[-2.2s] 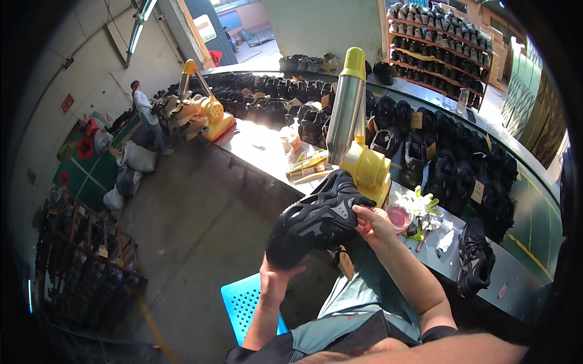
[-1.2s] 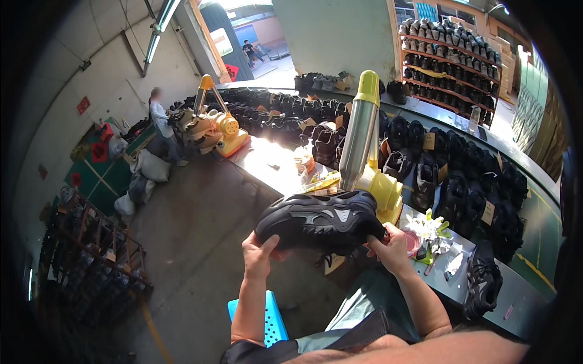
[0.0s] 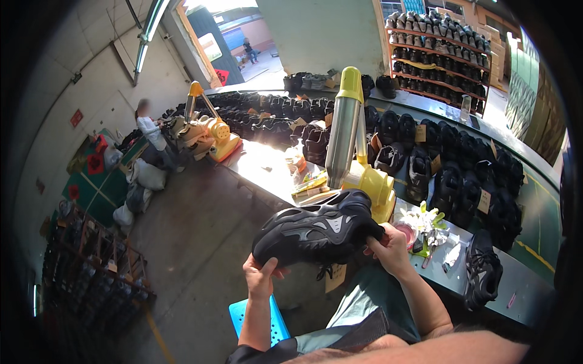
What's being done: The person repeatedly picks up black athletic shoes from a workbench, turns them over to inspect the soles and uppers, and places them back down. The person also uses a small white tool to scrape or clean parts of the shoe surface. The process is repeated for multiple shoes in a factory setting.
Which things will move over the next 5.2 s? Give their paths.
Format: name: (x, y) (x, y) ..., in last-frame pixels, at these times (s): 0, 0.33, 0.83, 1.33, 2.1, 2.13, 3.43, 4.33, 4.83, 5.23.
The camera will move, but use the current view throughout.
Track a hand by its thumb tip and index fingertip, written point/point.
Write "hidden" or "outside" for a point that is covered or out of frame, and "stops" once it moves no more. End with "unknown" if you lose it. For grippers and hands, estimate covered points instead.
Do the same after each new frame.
black athletic shoe with hang tag: (316, 233) (313, 240) (312, 252) (332, 244) (338, 263) (339, 263) (337, 226) (341, 220) (354, 228) (355, 238)
left hand: (274, 258)/(274, 248) (284, 286)/(280, 266) (302, 309)/(290, 293) (315, 298)/(297, 281) (318, 305)/(313, 297) (313, 296)/(309, 293) (299, 230)/(302, 223) (307, 234)/(310, 224) (322, 234)/(326, 227) (328, 235)/(331, 234)
right hand: (367, 237)/(368, 235) (358, 235)/(359, 228) (349, 225)/(344, 218) (375, 217)/(370, 219) (358, 237)/(351, 219) (359, 237)/(351, 219) (388, 258)/(394, 226) (395, 239)/(399, 211) (404, 259)/(411, 233) (395, 282)/(403, 256)

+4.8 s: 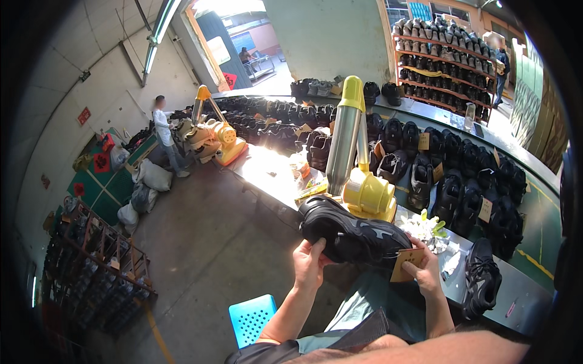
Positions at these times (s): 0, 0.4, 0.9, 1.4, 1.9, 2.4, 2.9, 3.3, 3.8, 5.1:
black athletic shoe with hang tag: (353, 235) (354, 244) (350, 255) (346, 256) (338, 227) (316, 248) (347, 303) (365, 318) (363, 316) (421, 332)
left hand: (321, 239)/(325, 233) (327, 240)/(330, 239) (336, 246)/(333, 254) (344, 262)/(335, 258) (303, 256)/(293, 230) (292, 290)/(283, 266) (313, 316)/(316, 292) (351, 322)/(353, 301) (352, 314)/(351, 299) (416, 335)/(420, 316)
right hand: (402, 266)/(409, 240) (392, 289)/(401, 263) (375, 312)/(381, 286) (360, 259)/(357, 247) (372, 234)/(366, 229) (345, 253)/(338, 248) (374, 309)/(392, 275) (374, 323)/(399, 295) (373, 316)/(397, 289) (434, 338)/(452, 320)

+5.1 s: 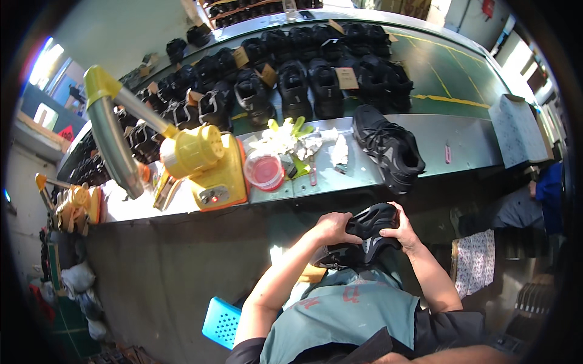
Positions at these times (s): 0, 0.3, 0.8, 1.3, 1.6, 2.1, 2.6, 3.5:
black athletic shoe with hang tag: (363, 235) (373, 236) (372, 238) (368, 244) (363, 237) (343, 223) (354, 228) (355, 236)
left hand: (358, 243)/(348, 221) (354, 245)/(351, 223) (350, 242)/(349, 224) (349, 252)/(348, 224) (365, 238)/(360, 204) (345, 183)/(365, 190) (349, 234)/(345, 206) (354, 259)/(352, 227)
right hand: (381, 234)/(387, 202) (393, 238)/(404, 210) (391, 237)/(401, 213) (384, 244)/(396, 215) (374, 242)/(385, 207) (359, 216)/(358, 181) (372, 214)/(386, 184) (384, 211)/(373, 203)

